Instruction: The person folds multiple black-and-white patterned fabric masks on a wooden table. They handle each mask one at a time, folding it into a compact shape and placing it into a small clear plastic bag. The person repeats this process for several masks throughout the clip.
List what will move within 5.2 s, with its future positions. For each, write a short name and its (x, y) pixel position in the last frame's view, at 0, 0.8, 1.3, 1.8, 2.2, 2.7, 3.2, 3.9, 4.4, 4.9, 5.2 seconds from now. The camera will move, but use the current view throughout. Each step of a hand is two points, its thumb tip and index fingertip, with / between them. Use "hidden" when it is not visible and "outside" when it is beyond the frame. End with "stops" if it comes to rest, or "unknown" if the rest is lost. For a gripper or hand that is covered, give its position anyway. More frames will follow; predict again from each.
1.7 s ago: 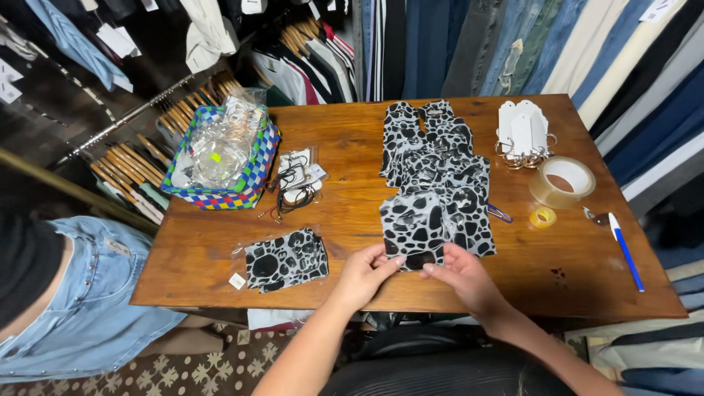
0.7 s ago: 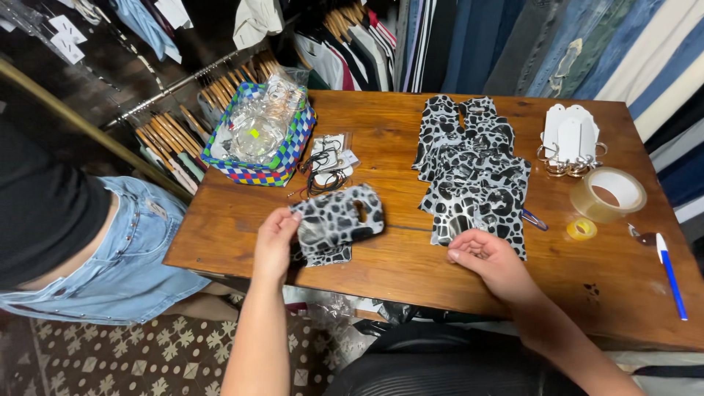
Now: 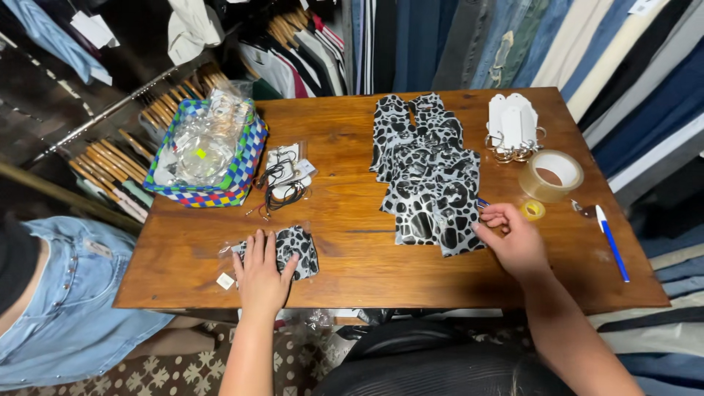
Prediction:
black-and-white patterned pouch: (459, 220) (453, 240) (459, 247) (450, 250) (449, 250) (453, 243) (458, 247) (447, 244) (386, 248) (384, 270) (387, 273)
clear packet of black cord: hidden hidden hidden hidden hidden (401, 211) (284, 164) stops
left hand: (297, 256)/(272, 234) (421, 250)/(421, 227) (434, 249)/(424, 258) (425, 248)/(417, 250) (417, 261)/(423, 251) (385, 218)/(386, 215) (275, 169)/(274, 167) (309, 207)/(305, 196) (375, 275)/(373, 282) (362, 277)/(342, 295) (364, 277)/(349, 295)
right hand: (473, 227)/(484, 213) (473, 246)/(472, 236) (475, 245)/(470, 239) (467, 247)/(461, 244) (461, 252)/(455, 249) (471, 253)/(470, 243) (472, 263)/(474, 249) (464, 261)/(467, 247) (402, 267)/(412, 252) (416, 235)/(418, 230) (410, 241)/(408, 237)

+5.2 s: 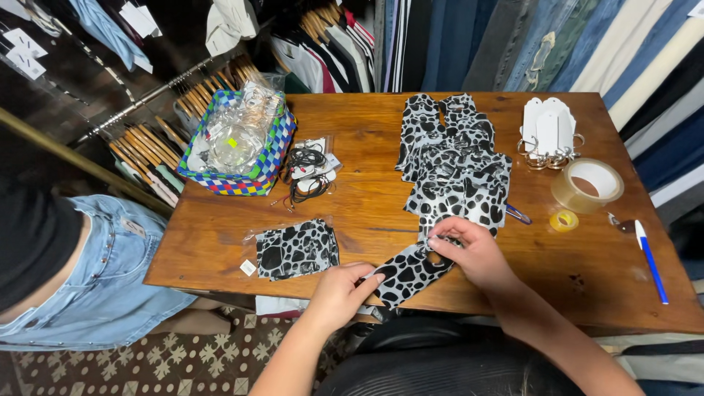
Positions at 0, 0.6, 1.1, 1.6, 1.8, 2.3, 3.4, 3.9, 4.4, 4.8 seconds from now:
black-and-white patterned pouch: (409, 272) (406, 271) (396, 283) (275, 262) (283, 256) (308, 256) stops
black-and-white patterned pouch: (482, 207) (482, 207) (482, 207) (482, 207) (482, 207) (482, 207) (445, 230) (436, 247) (434, 253) (427, 252)
left hand: (381, 275)/(365, 292) (373, 271)/(358, 290) (356, 273)/(357, 281) (253, 232)/(253, 239) (268, 240)/(258, 245) (334, 249)/(310, 220) (416, 250)/(419, 226) (424, 258)/(418, 258) (418, 255)/(419, 248) (416, 253)/(414, 252)
right hand: (430, 243)/(429, 239) (436, 259)/(437, 248) (438, 274)/(443, 272) (443, 270)/(443, 267) (445, 268)/(444, 261) (469, 243)/(478, 227) (455, 249)/(465, 240) (456, 247)/(450, 238) (453, 246)/(448, 244) (447, 252)/(446, 249)

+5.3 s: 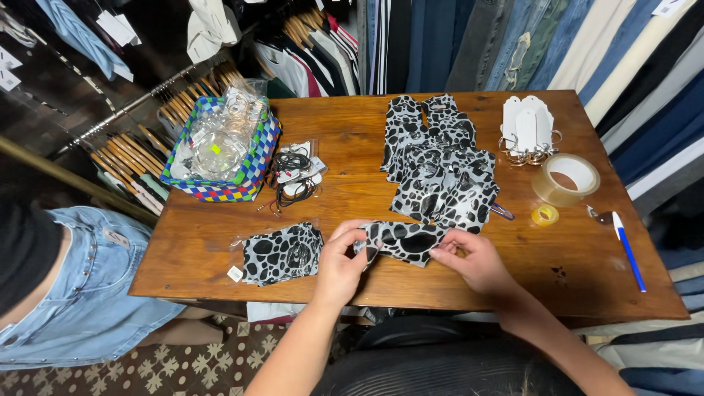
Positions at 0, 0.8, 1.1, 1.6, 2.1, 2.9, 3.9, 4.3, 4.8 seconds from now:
black-and-white patterned pouch: (403, 241) (401, 250) (405, 251) (429, 237) (458, 233) (456, 238) (390, 249) (396, 250) (398, 254)
white jewelry display card: hidden hidden hidden (351, 225) (277, 139) (274, 149) (284, 151) stops
left hand: (379, 243)/(378, 241) (376, 251)/(386, 264) (380, 257)/(382, 257) (322, 230)/(331, 232) (251, 157)/(255, 153) (268, 158)/(247, 144) (362, 260)/(360, 252) (358, 254)/(357, 243) (348, 237)/(343, 230)
right hand: (432, 256)/(435, 252) (443, 248)/(440, 254) (447, 246)/(444, 251) (472, 239)/(469, 244) (499, 243)/(493, 248) (492, 253)/(487, 258) (424, 253)/(424, 253) (433, 254)/(437, 249) (437, 256)/(439, 251)

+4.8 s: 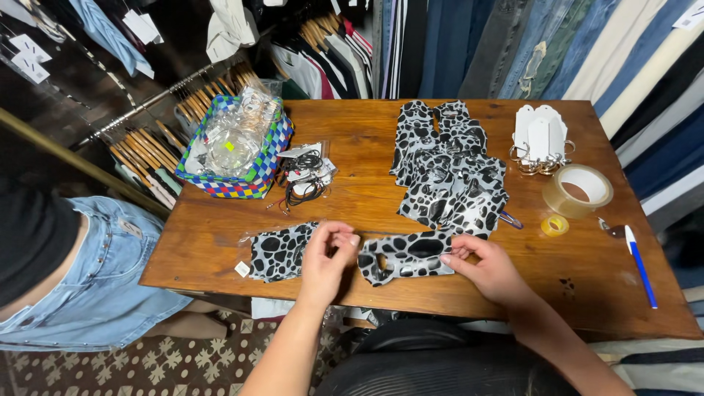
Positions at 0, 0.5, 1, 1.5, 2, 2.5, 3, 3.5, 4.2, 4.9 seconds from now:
black-and-white patterned pouch: (407, 256) (384, 292) (287, 249) (293, 249) stops
black-and-white patterned pouch: (422, 205) (422, 205) (422, 205) (422, 205) (427, 201) (433, 215) (437, 247) (438, 254) (437, 265) (435, 247)
left hand: (358, 238)/(353, 230) (386, 260)/(387, 262) (264, 262)/(261, 262) (300, 256)/(288, 241) (422, 213)/(404, 197) (440, 228)/(427, 216) (424, 263)/(416, 249) (413, 251)/(411, 247) (425, 267)/(412, 272) (367, 227)/(368, 228)
right hand: (446, 261)/(447, 256) (431, 265)/(429, 263) (443, 263)/(441, 259) (470, 235)/(477, 219) (470, 257)/(474, 242) (461, 262)/(464, 238) (455, 252)/(455, 231) (459, 256)/(451, 240) (453, 265)/(451, 254) (462, 259)/(460, 254)

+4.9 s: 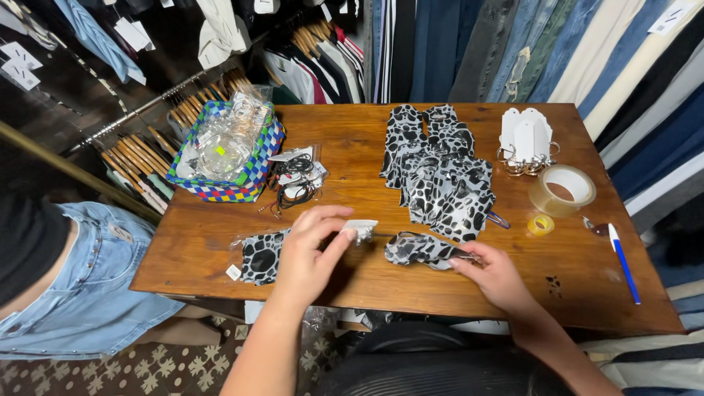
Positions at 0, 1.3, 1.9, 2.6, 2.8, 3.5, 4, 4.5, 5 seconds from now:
black-and-white patterned pouch: (424, 251) (440, 269) (414, 253) (415, 269) (405, 266) (400, 253) (394, 257) (396, 265) (399, 267)
small white jewelry packet: (359, 230) (295, 210) stops
left hand: (353, 232)/(354, 233) (378, 234)/(378, 208) (385, 270)/(376, 276) (383, 280)/(366, 288) (376, 275)/(357, 287) (372, 275)/(372, 281) (363, 271)/(348, 284) (374, 286)/(356, 294) (377, 289)/(360, 295)
right hand: (450, 263)/(449, 258) (449, 279)/(447, 258) (424, 270)/(427, 227) (446, 238)/(446, 245) (449, 247)/(432, 251) (442, 252)/(443, 261) (458, 245)/(442, 253) (445, 245)/(438, 246) (437, 249)/(435, 249)

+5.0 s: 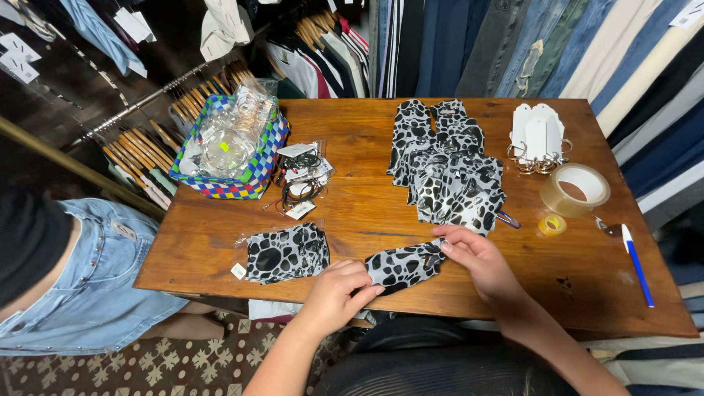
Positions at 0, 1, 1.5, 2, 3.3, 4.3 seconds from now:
black-and-white patterned pouch: (405, 266) (409, 273) (400, 265) (399, 272) (400, 287) (388, 263)
left hand: (382, 288)/(365, 295) (378, 278)/(363, 292) (369, 271)/(356, 286) (388, 283)/(380, 252) (401, 272)/(402, 272) (368, 278)/(370, 278)
right hand: (444, 248)/(442, 248) (444, 246)/(453, 237) (438, 263)/(444, 253) (417, 276)/(422, 274) (411, 282)/(416, 279) (432, 263)/(433, 265)

